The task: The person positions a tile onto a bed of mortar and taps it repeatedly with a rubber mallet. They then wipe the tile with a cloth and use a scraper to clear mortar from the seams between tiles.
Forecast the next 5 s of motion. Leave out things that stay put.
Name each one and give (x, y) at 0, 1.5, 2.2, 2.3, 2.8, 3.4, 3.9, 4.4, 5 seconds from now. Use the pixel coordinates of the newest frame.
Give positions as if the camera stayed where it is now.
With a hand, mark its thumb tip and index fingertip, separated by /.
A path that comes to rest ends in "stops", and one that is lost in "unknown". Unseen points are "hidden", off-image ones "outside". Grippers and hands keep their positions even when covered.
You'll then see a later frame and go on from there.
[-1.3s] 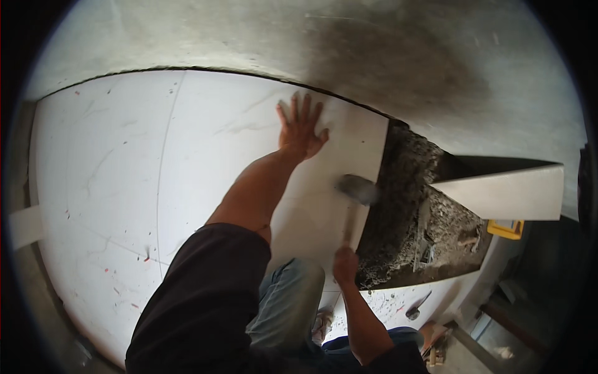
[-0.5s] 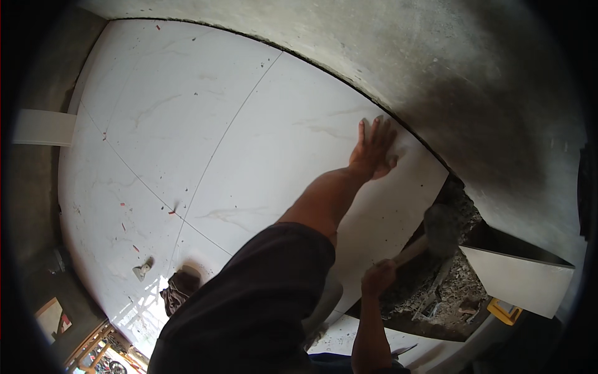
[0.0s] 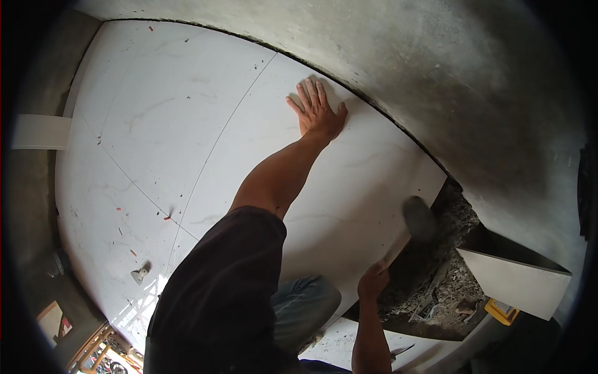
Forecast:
rubber mallet with wooden handle: (415, 224) (380, 235) (387, 257) (386, 265) (366, 254) (374, 263) (367, 249) (375, 257) (373, 258)
left hand: (343, 105)/(317, 81) (306, 79)/(278, 65) unknown
right hand: (382, 260)/(372, 266) (359, 274)/(360, 284) (364, 280)/(363, 283) (362, 280)/(362, 284) (358, 291)/(360, 297) (355, 283)/(358, 286) (355, 277)/(356, 285) (352, 265)/(356, 267) (350, 278)/(354, 283)

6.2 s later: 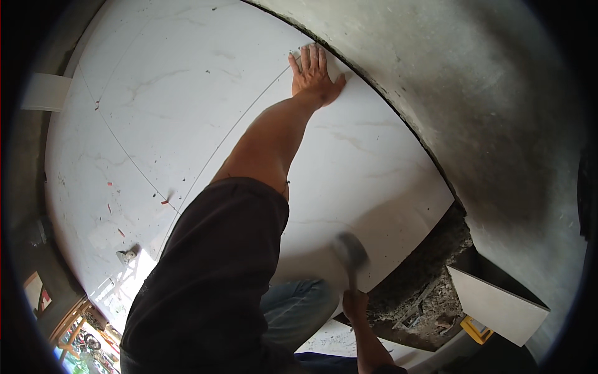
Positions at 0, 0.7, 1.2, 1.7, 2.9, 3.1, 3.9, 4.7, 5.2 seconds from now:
rubber mallet with wooden handle: (351, 257) (352, 259) (386, 291) (367, 270) (414, 254) (407, 256) (365, 253) (368, 252) (384, 249)
right hand: (348, 290)/(348, 296) (352, 285)/(350, 291) (354, 284)/(353, 287) (347, 288)/(349, 289) (364, 290)/(367, 294) (366, 286)/(369, 289) (350, 286)/(353, 290) (351, 284)/(353, 286) (353, 278)/(354, 283)

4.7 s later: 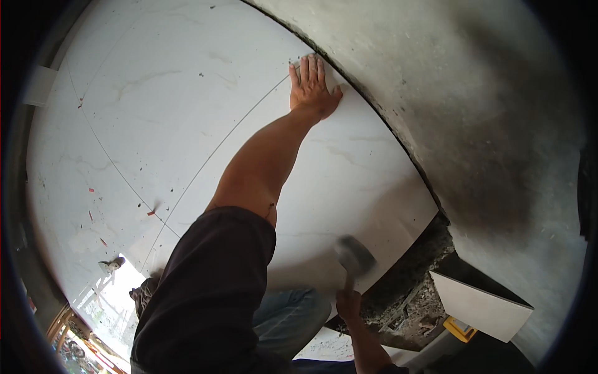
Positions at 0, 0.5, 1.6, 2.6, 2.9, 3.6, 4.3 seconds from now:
rubber mallet with wooden handle: (354, 261) (370, 257) (388, 232) (348, 206) (368, 216) (361, 245) (341, 243)
right hand: (339, 292)/(341, 294) (341, 286)/(342, 290) (345, 265)/(347, 275) (336, 258)/(339, 266) (332, 261)/(335, 270) (330, 270)/(334, 277) (328, 271)/(333, 278)

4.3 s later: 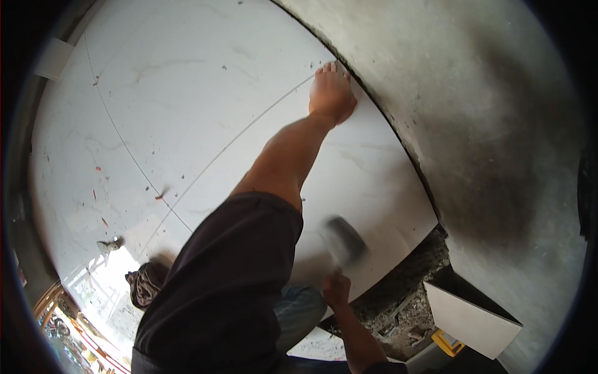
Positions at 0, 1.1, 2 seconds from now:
rubber mallet with wooden handle: (342, 246) (342, 210) (357, 258)
right hand: (327, 271)/(331, 278) (333, 260)/(336, 270) (335, 306)/(337, 313)

